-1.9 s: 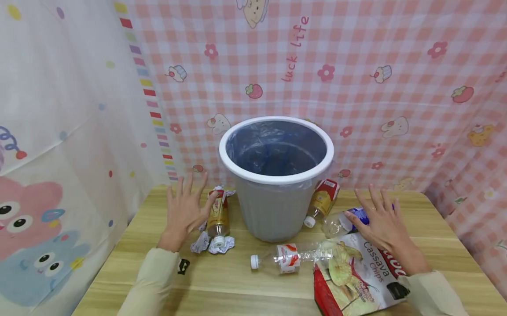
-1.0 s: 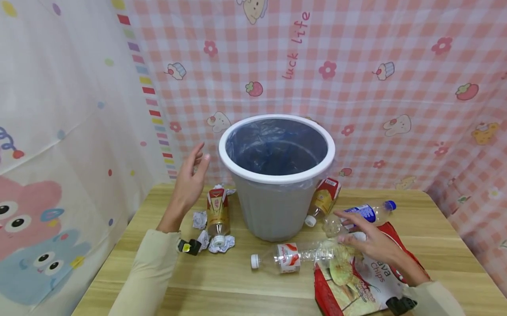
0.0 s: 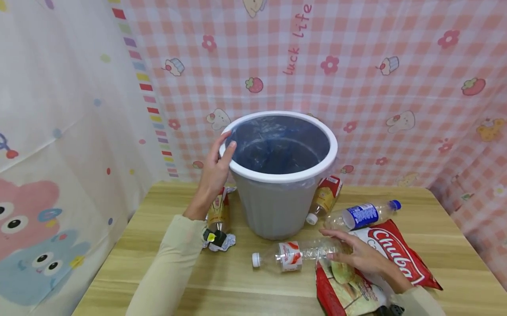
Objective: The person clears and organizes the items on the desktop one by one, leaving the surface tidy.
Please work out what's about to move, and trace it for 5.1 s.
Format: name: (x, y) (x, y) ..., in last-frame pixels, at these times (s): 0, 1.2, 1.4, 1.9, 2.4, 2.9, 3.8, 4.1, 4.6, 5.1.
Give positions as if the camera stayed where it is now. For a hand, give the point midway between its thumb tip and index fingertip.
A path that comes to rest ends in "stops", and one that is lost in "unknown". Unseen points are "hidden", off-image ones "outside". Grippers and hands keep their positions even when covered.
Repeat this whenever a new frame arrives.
clear plastic bottle with red and white label: (297, 255) (302, 255) (303, 253) (312, 240) (323, 228) (331, 222) (341, 200) (344, 186) (345, 151) (334, 129)
right hand: (320, 238) (324, 232) (323, 229) (337, 216) (353, 202) (363, 193) (379, 167) (386, 154) (394, 129) (384, 112)

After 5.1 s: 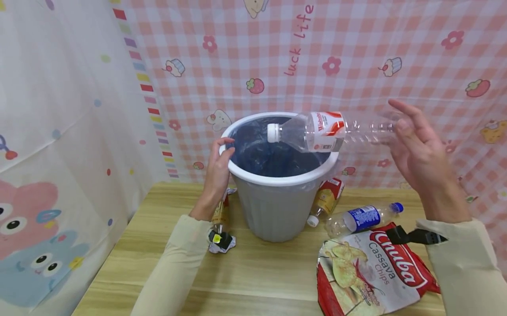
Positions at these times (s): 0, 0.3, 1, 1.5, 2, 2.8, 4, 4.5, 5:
clear plastic bottle with red and white label: (336, 131) (324, 129) (303, 136) (292, 145) (286, 148) (284, 162) (285, 172) hidden hidden
right hand: (387, 114) (371, 108) (340, 108) (317, 115) (302, 119) (290, 132) (287, 139) stops

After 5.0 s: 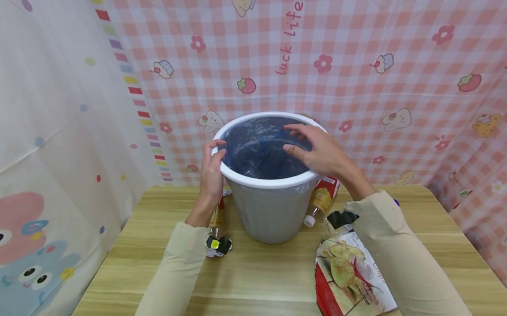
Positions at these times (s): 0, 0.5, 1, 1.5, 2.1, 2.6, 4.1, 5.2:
red and white Chuba cassava chips bag: (366, 270) (366, 270) (366, 270) (366, 270) (366, 270) (366, 270) (366, 270) (369, 257)
right hand: (281, 139) (287, 135) (293, 137) (307, 142) (326, 158) (338, 186) (367, 297) (389, 276)

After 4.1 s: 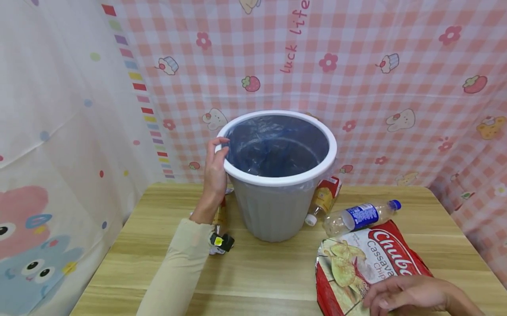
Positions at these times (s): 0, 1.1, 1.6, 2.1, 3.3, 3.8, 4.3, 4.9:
red and white Chuba cassava chips bag: (369, 268) (371, 257) (371, 254) (370, 252) (370, 251) (371, 253) (374, 255) (380, 252)
right hand: (368, 297) (390, 276) unknown

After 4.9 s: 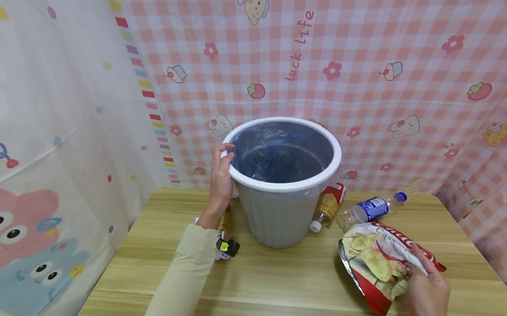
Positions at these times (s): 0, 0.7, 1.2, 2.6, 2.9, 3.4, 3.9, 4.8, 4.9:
red and white Chuba cassava chips bag: (386, 258) (389, 255) (387, 254) (382, 236) (381, 228) (386, 212) (391, 194) (405, 160) (406, 156)
right hand: (405, 250) (402, 229) (399, 221) (389, 198) (391, 191) (396, 173) (404, 155) (423, 122) (425, 118)

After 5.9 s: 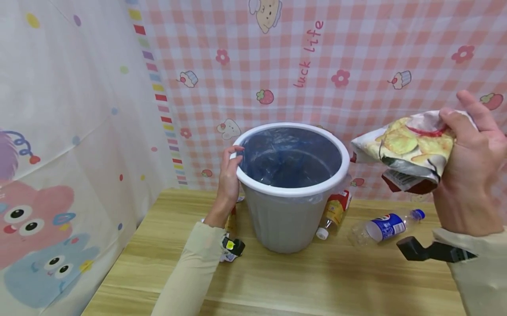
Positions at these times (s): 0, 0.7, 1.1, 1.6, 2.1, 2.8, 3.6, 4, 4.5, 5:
red and white Chuba cassava chips bag: (411, 143) (386, 144) (356, 145) (319, 150) (308, 156) (302, 162) (297, 163) (293, 166) (291, 170) (289, 173)
right hand: (444, 103) (415, 95) (375, 97) (331, 105) (314, 116) (302, 125) (297, 131) (293, 134) (291, 136) (290, 139)

